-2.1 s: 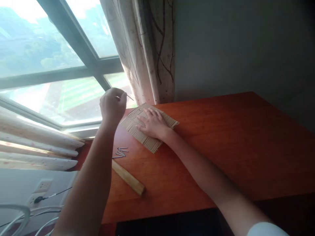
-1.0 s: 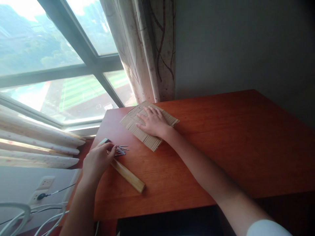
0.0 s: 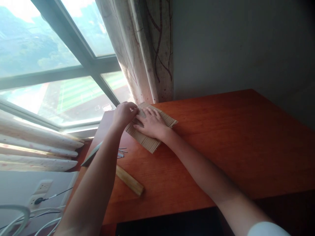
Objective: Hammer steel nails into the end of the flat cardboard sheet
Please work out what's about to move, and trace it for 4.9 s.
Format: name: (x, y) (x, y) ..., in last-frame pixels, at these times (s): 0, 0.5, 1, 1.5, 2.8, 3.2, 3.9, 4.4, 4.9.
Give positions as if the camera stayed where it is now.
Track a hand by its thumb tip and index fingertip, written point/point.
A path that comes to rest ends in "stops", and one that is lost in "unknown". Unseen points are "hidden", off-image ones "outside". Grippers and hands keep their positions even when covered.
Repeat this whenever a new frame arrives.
flat cardboard sheet: (148, 127) (148, 127) (148, 127) (148, 127) (128, 124) (126, 123) stops
steel nail: hidden (120, 107) (114, 148) (117, 150) hidden hidden hidden hidden hidden
left hand: (136, 110)/(137, 111) (111, 104)/(114, 103) (110, 144)/(108, 144) (112, 147)/(111, 148) (128, 154)/(129, 155) (137, 154)/(139, 154) (174, 141)/(178, 142) (172, 138)/(175, 146) (174, 138)/(176, 146)
right hand: (134, 126)/(135, 116) (134, 126)/(136, 116) (134, 126)/(135, 116) (134, 126)/(136, 116) (114, 125)/(120, 114) (108, 124)/(118, 113) (166, 134)/(162, 141) (164, 134)/(159, 144) (164, 134)/(160, 144)

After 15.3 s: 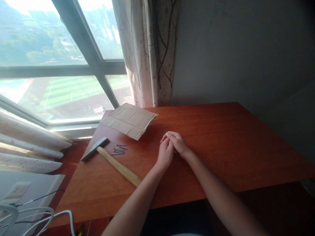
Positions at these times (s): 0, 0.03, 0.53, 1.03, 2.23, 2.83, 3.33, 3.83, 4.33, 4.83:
wooden-handled hammer: (116, 165) (116, 165) (116, 165) (116, 165) (108, 168) (157, 145) (186, 145) (205, 144) (203, 146) (204, 151)
left hand: (175, 138)/(176, 145) (175, 138)/(176, 145) (174, 138)/(176, 145) (154, 161)/(153, 165) (112, 159)/(92, 156) (161, 154)/(152, 138) (186, 151)/(189, 140) (176, 146)/(180, 145) stops
right hand: (166, 134)/(162, 141) (166, 134)/(162, 141) (166, 134)/(164, 141) (163, 136)/(163, 142) (163, 135)/(163, 141) (174, 128)/(169, 130) unknown

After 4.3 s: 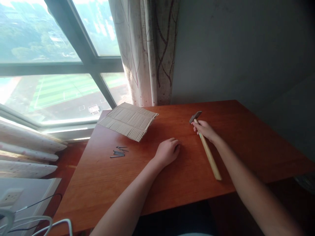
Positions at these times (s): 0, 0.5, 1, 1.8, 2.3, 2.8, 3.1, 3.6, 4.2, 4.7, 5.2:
flat cardboard sheet: (129, 121) (129, 121) (129, 121) (137, 117) (136, 119) (137, 122) (137, 131) (160, 132) (166, 128) (165, 131) (173, 142)
wooden-handled hammer: (205, 145) (208, 151) (197, 122) stops
blue plastic support: hidden hidden hidden hidden (141, 95) (143, 95) (145, 101) (146, 107) hidden hidden hidden
left hand: (178, 146)/(182, 146) (178, 146)/(182, 146) (175, 143)/(176, 144) (153, 132)/(151, 123) (144, 101)/(137, 90) (147, 97)/(143, 94) (150, 102)/(145, 99) (149, 102)/(148, 105) (149, 111)/(147, 108) (152, 121)/(152, 118) (147, 129)/(153, 130)
right hand: (193, 123)/(193, 128) (192, 126)/(193, 125) (178, 135)/(173, 134) (175, 138)/(171, 138) (171, 138)/(168, 137) (169, 139)/(166, 137) (152, 133)/(158, 122) (173, 124)/(170, 121) (178, 121)/(176, 120) (176, 123)/(173, 119) (185, 132)/(184, 124)

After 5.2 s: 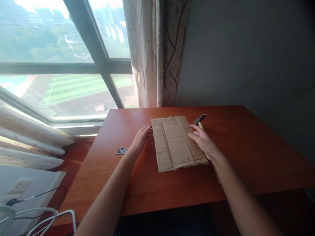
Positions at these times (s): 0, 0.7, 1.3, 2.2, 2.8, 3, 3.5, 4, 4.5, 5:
flat cardboard sheet: (177, 142) (177, 142) (177, 142) (177, 142) (177, 142) (177, 142) (177, 142) (177, 141) (178, 136) (175, 142)
bunch of steel nails: (122, 151) (122, 151) (122, 151) (128, 148) (136, 141) (137, 140) (137, 142) stops
steel nail: (152, 145) (137, 150) (124, 154) hidden hidden hidden hidden hidden hidden hidden
left hand: (153, 128)/(157, 129) (146, 147)/(150, 144) (120, 158)/(119, 157) (125, 150)/(128, 147) (138, 146)/(136, 144) (134, 145)/(138, 145) (136, 145)/(137, 141) (137, 144)/(138, 139) (162, 134)/(165, 129) (165, 143)/(166, 141)

